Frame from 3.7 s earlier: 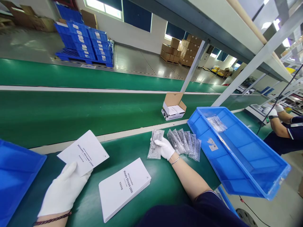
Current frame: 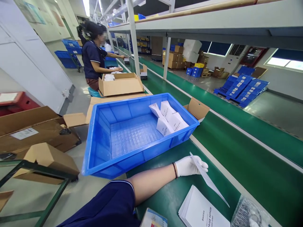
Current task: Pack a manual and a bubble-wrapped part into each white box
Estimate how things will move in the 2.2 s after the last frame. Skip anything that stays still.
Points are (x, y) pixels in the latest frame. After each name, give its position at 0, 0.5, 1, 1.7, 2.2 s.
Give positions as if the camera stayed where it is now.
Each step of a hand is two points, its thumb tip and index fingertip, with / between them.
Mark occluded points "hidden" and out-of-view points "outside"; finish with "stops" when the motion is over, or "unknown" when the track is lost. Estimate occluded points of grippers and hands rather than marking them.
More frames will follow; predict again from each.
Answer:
white paper manual: (208, 180) (202, 175) (204, 179) (207, 152) (220, 139)
bubble-wrapped part: hidden (235, 164) (201, 121) (209, 133) hidden
left hand: (201, 161)/(200, 164) (201, 158)/(198, 162) (204, 160)/(200, 164) (200, 152)/(199, 149) (198, 149)/(199, 149)

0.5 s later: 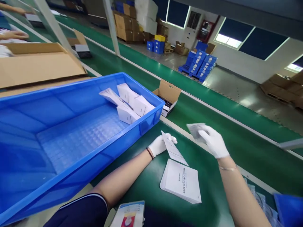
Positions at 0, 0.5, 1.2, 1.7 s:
white paper manual: (174, 150) (176, 152) (176, 129) (185, 114)
bubble-wrapped part: (197, 131) (168, 101) (174, 111) hidden
left hand: (171, 136)/(169, 140) (173, 137)/(171, 142) (170, 130)/(169, 128) (168, 128)/(169, 128)
right hand: (201, 130)/(197, 128) (169, 98)/(168, 99) (176, 129)/(174, 121) (181, 119)/(184, 114)

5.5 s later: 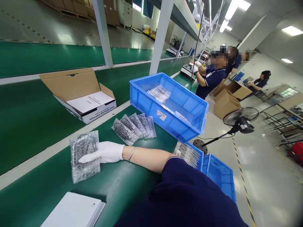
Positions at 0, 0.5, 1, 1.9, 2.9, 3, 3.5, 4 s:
bubble-wrapped part: (85, 156) (82, 158) (85, 157) (89, 153) (87, 154) (89, 152) (88, 155) (23, 161)
right hand: (80, 164)/(75, 157) (81, 170)/(74, 159) (72, 168)/(73, 163) (76, 163)/(73, 159) (77, 163)/(69, 165) (78, 164)/(74, 165) (76, 169)/(76, 160) outside/(8, 171)

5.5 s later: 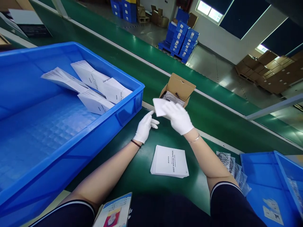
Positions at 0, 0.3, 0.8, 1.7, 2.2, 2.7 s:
white paper manual: (165, 108) (177, 102) (215, 123) stops
white paper manual: (170, 161) (170, 161) (168, 160) (175, 133) (162, 114) (161, 116)
bubble-wrapped part: (223, 161) (223, 161) (223, 161) (223, 161) (224, 165) (214, 150)
left hand: (152, 115)/(155, 113) (154, 116)/(157, 114) (155, 116)/(158, 115) (165, 126)/(166, 131) (154, 119)/(158, 117) (158, 122)/(158, 115)
right hand: (170, 115)/(161, 108) (170, 102)/(173, 97) (166, 185)/(165, 153) (173, 146)/(170, 136) (219, 161)/(228, 162) (211, 150)/(212, 142)

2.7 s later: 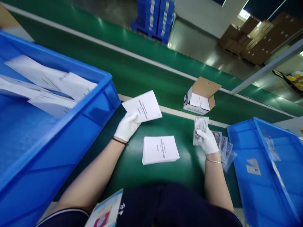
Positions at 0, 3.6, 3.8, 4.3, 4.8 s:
white paper manual: (143, 107) (148, 114) (149, 113) (151, 113) (146, 116)
bubble-wrapped part: (200, 130) (192, 131) (191, 132) (194, 130) (178, 111)
left hand: (139, 114)/(138, 106) (141, 117)/(136, 116) (140, 115)/(137, 115) (141, 116)/(137, 118) (139, 118)/(136, 114)
right hand: (197, 130)/(198, 122) (188, 131)/(185, 128) (187, 132)/(184, 129) (192, 130)/(188, 125) (176, 112)/(175, 106)

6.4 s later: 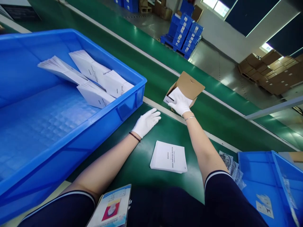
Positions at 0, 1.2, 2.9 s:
white paper manual: (179, 98) (192, 110) (192, 110)
white paper manual: (169, 156) (167, 153) (175, 132)
left hand: (151, 111)/(156, 108) (152, 111)/(157, 109) (167, 125)/(169, 121)
right hand: (169, 102)/(176, 93) (168, 177)/(164, 145) (177, 138)/(170, 130)

